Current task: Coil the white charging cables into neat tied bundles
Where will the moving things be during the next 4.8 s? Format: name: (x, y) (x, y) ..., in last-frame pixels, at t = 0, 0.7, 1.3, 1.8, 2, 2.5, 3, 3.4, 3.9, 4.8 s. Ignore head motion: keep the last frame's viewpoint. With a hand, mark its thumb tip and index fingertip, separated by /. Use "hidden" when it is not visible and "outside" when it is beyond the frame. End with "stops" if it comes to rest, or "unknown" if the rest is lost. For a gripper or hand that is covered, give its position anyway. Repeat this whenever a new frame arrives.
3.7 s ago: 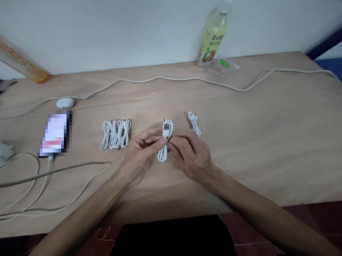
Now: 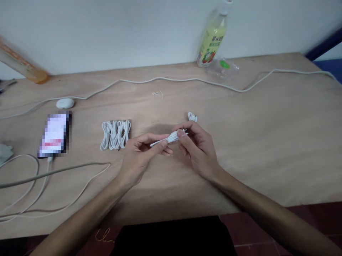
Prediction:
right hand: (176, 129)/(175, 134) (174, 129)/(173, 134) (174, 131)/(172, 141) (173, 133)/(172, 143) (173, 133)/(171, 143) (173, 131)/(171, 141) (175, 129)/(174, 138) (175, 128)/(175, 140) stops

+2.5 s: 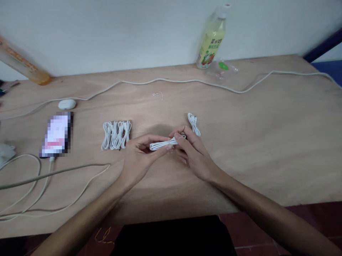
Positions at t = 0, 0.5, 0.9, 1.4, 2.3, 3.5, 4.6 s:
left hand: (173, 146)/(171, 140) (173, 145)/(170, 137) (174, 146)/(170, 137) (173, 146)/(169, 138) (172, 145)/(171, 138) (168, 140)/(168, 136) (173, 147)/(170, 138)
right hand: (173, 131)/(171, 141) (175, 129)/(174, 138) (175, 128)/(175, 140) (175, 128)/(175, 140) (178, 125)/(175, 141) (175, 129)/(170, 137) (174, 128)/(170, 138)

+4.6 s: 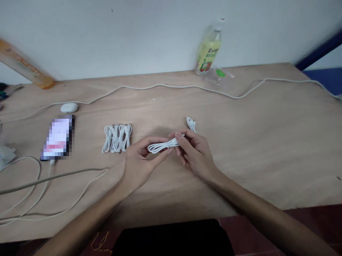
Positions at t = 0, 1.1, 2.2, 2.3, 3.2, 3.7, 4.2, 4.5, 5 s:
coiled white charging cable: (166, 144) (166, 145) (165, 146) (165, 146) (165, 146) (164, 143) (168, 141) (171, 137) (172, 136)
left hand: (173, 150)/(170, 142) (171, 149)/(170, 142) (171, 150)/(169, 142) (172, 151)/(169, 142) (171, 149)/(167, 143) (170, 146)/(166, 141) (170, 146)/(167, 139) (167, 144)/(164, 134) (164, 139)/(164, 135)
right hand: (174, 132)/(170, 141) (174, 131)/(171, 144) (174, 131)/(173, 146) (175, 131)/(173, 146) (174, 131)/(173, 147) (173, 133)/(170, 144) (177, 129)/(172, 139) (180, 125)/(176, 134) (178, 129)/(173, 133)

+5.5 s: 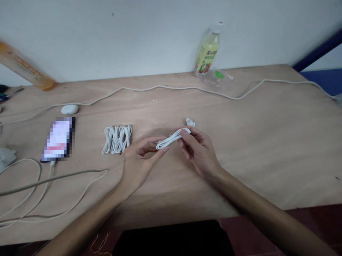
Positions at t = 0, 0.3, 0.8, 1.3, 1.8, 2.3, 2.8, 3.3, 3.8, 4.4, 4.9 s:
coiled white charging cable: (173, 139) (172, 135) (172, 142) (174, 143) (174, 143) (175, 142) (175, 142) (171, 148) (168, 146) (169, 144) (190, 129)
left hand: (169, 147)/(166, 138) (168, 144)/(168, 139) (170, 145)/(172, 148) (180, 155)/(180, 151) (180, 153)/(183, 152) (181, 157)/(184, 150) (179, 153)/(183, 153) (176, 152)/(173, 150) (174, 148)/(173, 147) (172, 150)/(173, 150) (170, 147)/(170, 144)
right hand: (179, 128)/(174, 134) (179, 128)/(178, 139) (175, 130)/(175, 136) (172, 132)/(177, 142) (174, 132)/(168, 138) (173, 130)/(175, 140) (174, 130)/(169, 135) (167, 138)/(168, 145) (167, 141)/(165, 145) (164, 140)/(172, 146) (184, 122)/(187, 131)

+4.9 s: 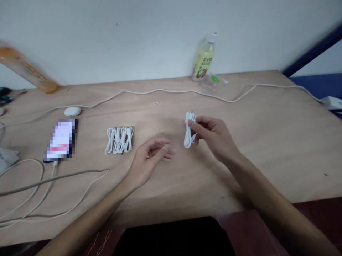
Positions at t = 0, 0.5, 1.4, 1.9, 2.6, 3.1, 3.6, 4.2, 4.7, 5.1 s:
coiled white charging cable: (189, 129) (199, 131) (198, 134) (197, 130) stops
coiled white charging cable: (129, 139) (129, 139) (134, 138) (137, 137) (164, 145) (164, 144) (160, 140) stops
left hand: (171, 146)/(170, 144) (168, 144)/(168, 143) (137, 134)/(135, 135) (140, 135)/(140, 139) (171, 142)/(166, 146) (167, 140)/(170, 143) (166, 137)/(166, 137) (165, 136)/(164, 136) stops
right hand: (183, 122)/(187, 131) (193, 126)/(197, 128) (191, 119)/(191, 125) (163, 135)/(165, 142) (163, 132)/(164, 138) (167, 129)/(163, 130) (163, 141)/(164, 139) (164, 141)/(166, 142) (167, 138)/(166, 143) (164, 141)/(165, 142)

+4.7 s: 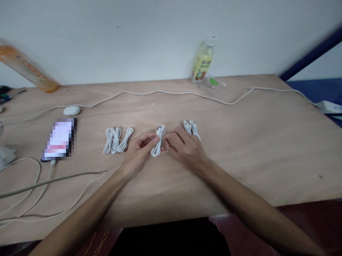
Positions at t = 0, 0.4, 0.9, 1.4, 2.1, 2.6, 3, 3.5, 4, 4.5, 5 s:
coiled white charging cable: (159, 141) (158, 139) (161, 139) (157, 142) (157, 136) (158, 137) (158, 139) (158, 138) (159, 138) (167, 144) (155, 137)
left hand: (163, 137)/(162, 137) (165, 138)/(160, 137) (165, 141)/(161, 138) (165, 140)/(159, 140) (163, 140)/(153, 139) (161, 142)/(153, 142) (167, 144)/(154, 142) (162, 142)/(153, 144) (163, 141)/(154, 145) (163, 146)/(161, 148) (161, 138)/(150, 138)

